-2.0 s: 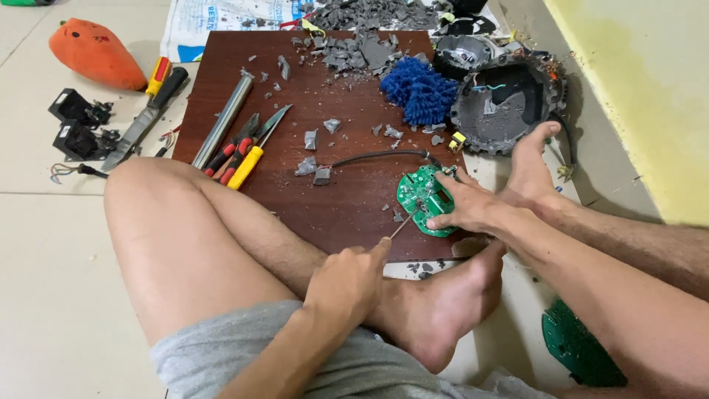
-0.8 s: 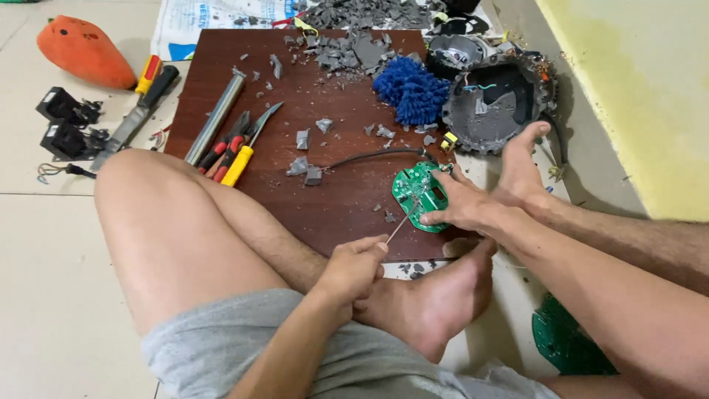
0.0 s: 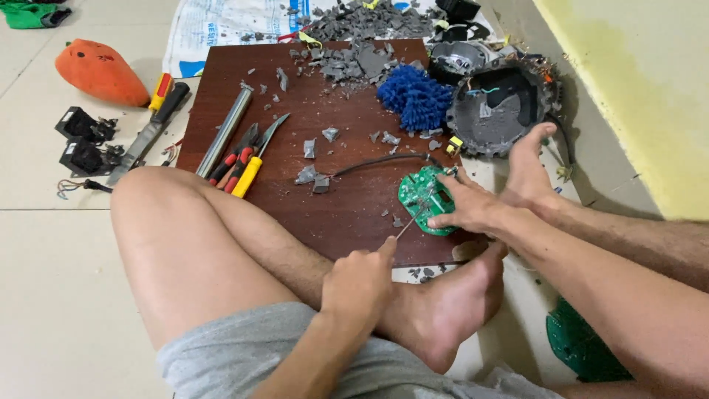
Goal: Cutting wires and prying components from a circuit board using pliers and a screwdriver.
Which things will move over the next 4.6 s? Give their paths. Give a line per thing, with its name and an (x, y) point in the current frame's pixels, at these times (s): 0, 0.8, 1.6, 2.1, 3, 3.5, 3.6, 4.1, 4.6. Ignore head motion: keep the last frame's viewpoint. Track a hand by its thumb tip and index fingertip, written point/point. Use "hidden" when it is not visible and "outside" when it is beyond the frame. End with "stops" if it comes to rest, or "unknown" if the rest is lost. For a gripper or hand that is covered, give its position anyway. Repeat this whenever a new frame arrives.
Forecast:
green circuit board with black cable: (427, 199) (427, 198) (429, 195) (420, 194) (428, 194) (409, 194) stops
blue-handled screwdriver: (398, 236) (399, 232) (407, 223) (422, 219) (407, 211) (380, 221) (379, 228) stops
left hand: (387, 266)/(388, 244) (392, 259)/(394, 239) (397, 250)/(400, 229) (422, 239)/(418, 231) (398, 236)/(401, 215) (373, 244)/(375, 226) (369, 258)/(371, 239) stops
right hand: (435, 227)/(438, 176) (428, 218)/(439, 176) (432, 216)/(441, 173) (426, 215)/(432, 172) (431, 213)/(441, 173) (416, 201)/(415, 188) (412, 199)/(414, 186) (415, 183)/(418, 179) (420, 180)/(422, 181)

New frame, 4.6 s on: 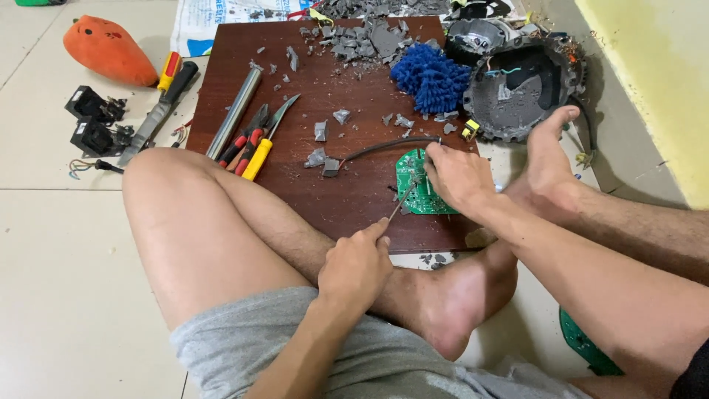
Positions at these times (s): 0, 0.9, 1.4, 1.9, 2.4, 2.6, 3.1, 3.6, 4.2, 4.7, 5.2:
green circuit board with black cable: (423, 183) (419, 182) (424, 182) (426, 184) (426, 182) (430, 183) (427, 187) (423, 146) (448, 94) (474, 112) (440, 130)
blue-handled screwdriver: (391, 217) (388, 224) (386, 225) (385, 228) (384, 228) (384, 227) (363, 209) (366, 210) (375, 226) (340, 150) (332, 155)
left hand: (382, 244)/(383, 225) (379, 242)/(382, 225) (380, 241)/(382, 226) (382, 243)/(385, 227) (383, 244)/(385, 228) (382, 243)/(384, 227) (360, 224)/(359, 208) (365, 229)/(364, 214) (351, 239)/(356, 231) (329, 170)/(331, 163) (325, 173)/(313, 169)
right hand: (431, 166)/(434, 167) (425, 175)/(428, 171) (433, 173)/(430, 169) (436, 165)/(431, 165) (426, 169)/(425, 164) (414, 144)/(415, 139) (429, 183)/(452, 149) (450, 163)/(439, 140) (462, 98)/(469, 77) (491, 114)/(549, 114) (470, 122)/(455, 118)

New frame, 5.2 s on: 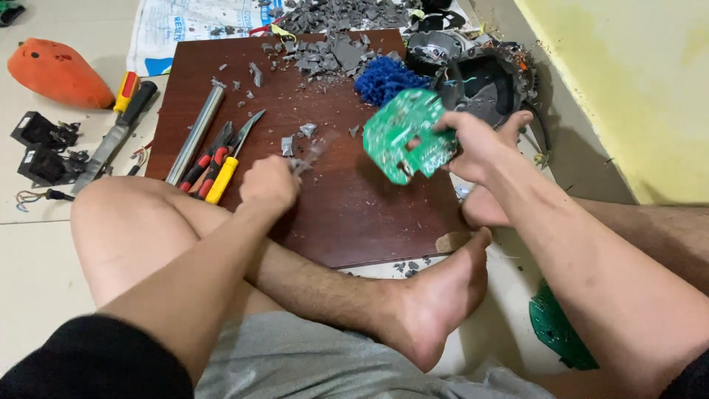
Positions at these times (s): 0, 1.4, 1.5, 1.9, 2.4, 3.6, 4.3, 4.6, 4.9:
green circuit board with black cable: (410, 135) (411, 215) (410, 214) (406, 213) (408, 211) (396, 206) (394, 207) (394, 208) (401, 206)
blue-handled screwdriver: (304, 164) (342, 206) (366, 174) stops
red and black pliers: (209, 161) (209, 161) (209, 161) (217, 150) (230, 166) (339, 192) (351, 217) (364, 212) (370, 204)
wooden-handled knife: (244, 131) (244, 131) (244, 131) (244, 131) (244, 134) (243, 155) stops
left hand: (298, 182)/(287, 179) (323, 220)/(320, 209) (307, 216)/(302, 202) (236, 167)/(221, 168) (246, 185)/(228, 178) (336, 198)/(328, 183) (364, 215)/(362, 225) (378, 203)/(377, 224) (354, 224)/(350, 216)
right hand: (439, 127)/(424, 123) (399, 183)/(400, 185) (402, 182)/(402, 183) (402, 188)/(399, 184) (396, 191)/(396, 182) (385, 229)/(401, 181) (396, 233)/(402, 205) (393, 237)/(402, 204) (396, 160)/(398, 157)

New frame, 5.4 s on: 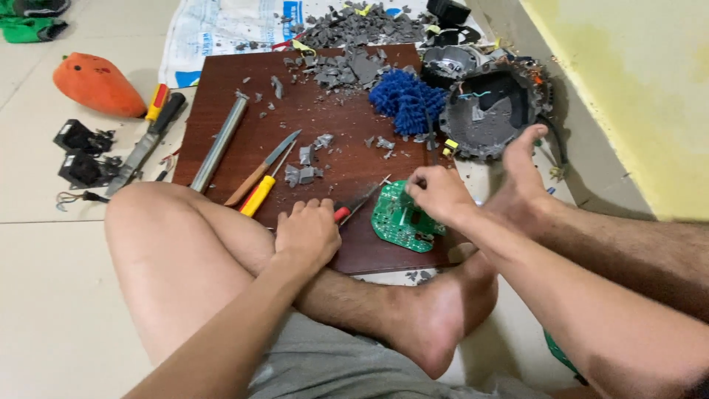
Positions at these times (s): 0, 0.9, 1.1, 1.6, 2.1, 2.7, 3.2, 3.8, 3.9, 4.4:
green circuit board with black cable: (404, 216) (402, 209) (402, 209) (398, 202) (394, 196) (393, 190) (397, 180) (403, 183) (405, 183) (410, 185)
red and black pliers: (340, 214) (340, 213) (337, 212) (320, 193) (311, 180) (306, 191) (306, 191) (306, 191) (306, 191) (313, 192)
yellow-handled screwdriver: (258, 194) (258, 194) (258, 194) (258, 194) (258, 194) (258, 194) (275, 171) (275, 173) (275, 174) (274, 195)
wooden-handled knife: (264, 167) (264, 167) (264, 167) (264, 167) (264, 167) (264, 167) (273, 155) (275, 155) (273, 166) (273, 166)
left hand: (329, 227)/(325, 215) (334, 222)/(321, 216) (331, 222)/(322, 214) (326, 201)/(310, 202) (329, 205)/(306, 189) (284, 182)/(271, 176) (278, 177)/(261, 175) (285, 190)/(270, 177) (280, 192)/(266, 179) (316, 210)/(286, 199)
right hand: (411, 190)/(409, 188) (546, 1)/(502, 30) (470, 134)/(463, 133) (434, 204)/(441, 201) (427, 205)/(433, 212) (429, 215)/(407, 183) (396, 216)/(416, 189) (405, 215)/(422, 189) (402, 214)/(422, 188) (400, 210)/(426, 186)

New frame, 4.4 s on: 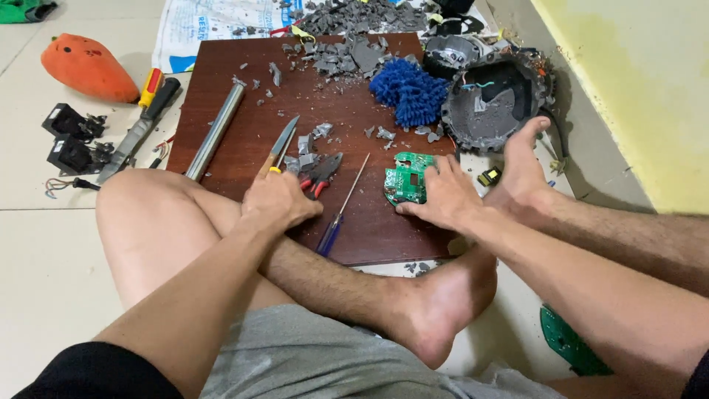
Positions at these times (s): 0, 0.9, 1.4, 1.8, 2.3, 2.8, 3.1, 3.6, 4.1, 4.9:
red and black pliers: (314, 185) (376, 211) (371, 146) (354, 167) (351, 200) (355, 210) (364, 214) (357, 244) (359, 202) (368, 207)
left hand: (316, 204)/(286, 192) (391, 247)/(379, 251) (376, 182)/(365, 170) (350, 201)/(339, 198) (325, 203)/(330, 180) (332, 208)/(339, 185) (341, 213)/(335, 210) (376, 237)/(371, 237) (337, 205)/(336, 186) (352, 207)/(342, 201)
right hand: (402, 205)/(428, 181) (403, 215)/(423, 180) (404, 217)/(423, 182) (404, 214)/(423, 177) (415, 223)/(417, 178) (413, 220)/(416, 176) (413, 221)/(416, 177) (411, 222)/(419, 176) (409, 217)/(421, 175) (407, 217)/(419, 173)

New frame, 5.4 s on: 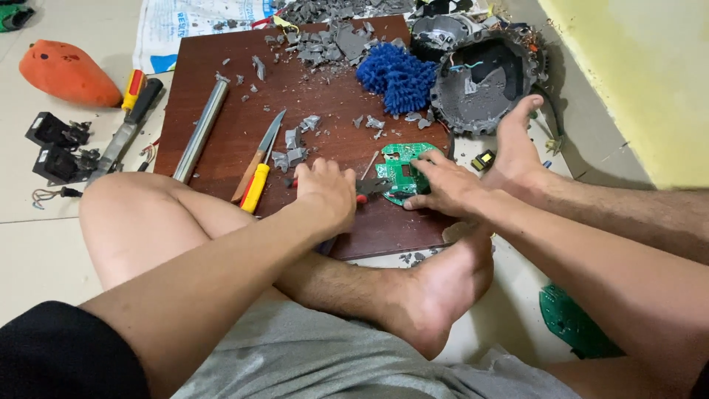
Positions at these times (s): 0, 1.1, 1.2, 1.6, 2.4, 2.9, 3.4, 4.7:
blue-handled screwdriver: (367, 171) (350, 187) (332, 191) (323, 180) stops
red and black pliers: (361, 193) (373, 201) (369, 200) (351, 203) (347, 193) (348, 233) (357, 197) (361, 185)
left hand: (344, 201)/(338, 184) (375, 218)/(351, 213) (359, 218)/(346, 201) (351, 212)/(327, 203) (326, 204)/(327, 189) (374, 229)/(359, 236) (348, 209)/(337, 192) (357, 211)/(342, 184)

